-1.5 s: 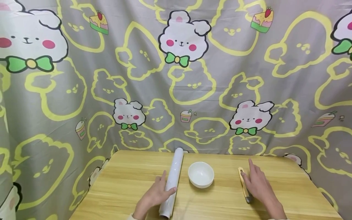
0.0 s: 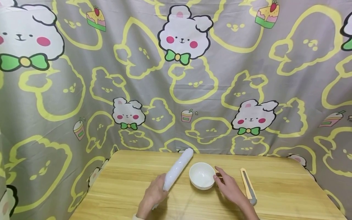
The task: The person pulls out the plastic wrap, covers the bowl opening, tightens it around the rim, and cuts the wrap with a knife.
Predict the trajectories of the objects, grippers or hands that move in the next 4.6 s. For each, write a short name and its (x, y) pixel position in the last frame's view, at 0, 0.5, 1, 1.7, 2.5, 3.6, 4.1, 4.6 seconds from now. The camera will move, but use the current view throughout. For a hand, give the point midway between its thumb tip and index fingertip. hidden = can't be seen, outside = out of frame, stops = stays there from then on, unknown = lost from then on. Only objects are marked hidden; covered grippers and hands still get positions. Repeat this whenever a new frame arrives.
roll of plastic wrap: (174, 174) (183, 168) (191, 164) (197, 164) stops
white bowl: (202, 176) (204, 178) (202, 181) (199, 183) stops
left hand: (168, 185) (170, 176) (176, 167) (181, 164) (182, 163) stops
right hand: (216, 172) (216, 176) (214, 179) (211, 180) (217, 165) (218, 160) stops

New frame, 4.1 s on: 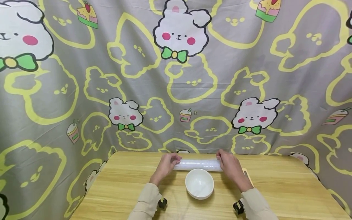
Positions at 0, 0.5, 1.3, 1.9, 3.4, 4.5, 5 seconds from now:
left hand: (181, 163) (180, 162) (181, 162) (181, 155) (180, 134) (177, 126) (176, 136)
right hand: (219, 159) (219, 158) (219, 158) (220, 152) (223, 133) (226, 126) (229, 137)

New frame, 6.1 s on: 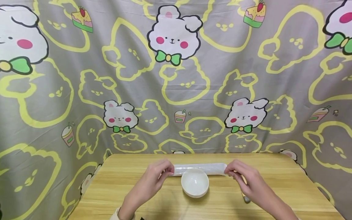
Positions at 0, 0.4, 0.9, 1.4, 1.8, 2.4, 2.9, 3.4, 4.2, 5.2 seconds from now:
left hand: (173, 176) (173, 187) (176, 202) (176, 215) (177, 218) (179, 210) (177, 200) (183, 195) (180, 183) (182, 180)
right hand: (228, 176) (228, 188) (229, 202) (227, 212) (227, 217) (222, 212) (218, 200) (211, 192) (207, 187) (205, 183)

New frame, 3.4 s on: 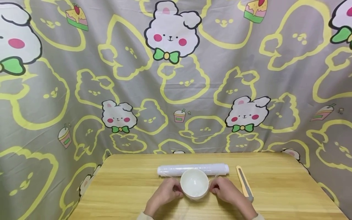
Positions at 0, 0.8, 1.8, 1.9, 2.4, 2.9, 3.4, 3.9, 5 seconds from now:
roll of plastic wrap: (193, 169) (193, 169) (193, 169) (193, 169) (193, 169) (193, 169) (191, 166) (195, 169) (205, 183)
white bowl: (194, 184) (194, 184) (193, 181) (193, 181) (193, 180) (193, 180) (193, 180) (191, 182) (186, 181)
left hand: (183, 197) (180, 184) (182, 181) (182, 181) (182, 181) (182, 189) (188, 194) (189, 190) (181, 185)
right hand: (211, 193) (208, 188) (205, 184) stops

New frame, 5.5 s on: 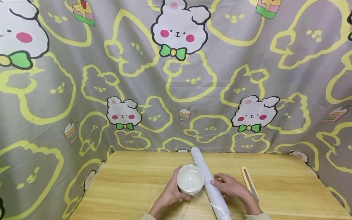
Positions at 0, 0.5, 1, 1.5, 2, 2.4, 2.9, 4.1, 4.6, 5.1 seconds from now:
roll of plastic wrap: (210, 183) (209, 183) (209, 183) (209, 181) (209, 180) (211, 181) (212, 181) (216, 181) stops
right hand: (213, 182) (211, 183) (209, 180) (211, 180) (211, 177) (211, 177) (210, 177) (215, 172) (217, 173) (217, 175)

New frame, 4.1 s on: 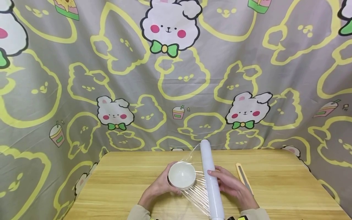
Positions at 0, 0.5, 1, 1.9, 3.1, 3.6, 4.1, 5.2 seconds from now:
yellow utility knife: (244, 180) (244, 180) (244, 180) (244, 180) (244, 180) (245, 181) hidden (234, 168)
right hand: (210, 170) (212, 171) (212, 173) (213, 175) (221, 166) (244, 175) unknown

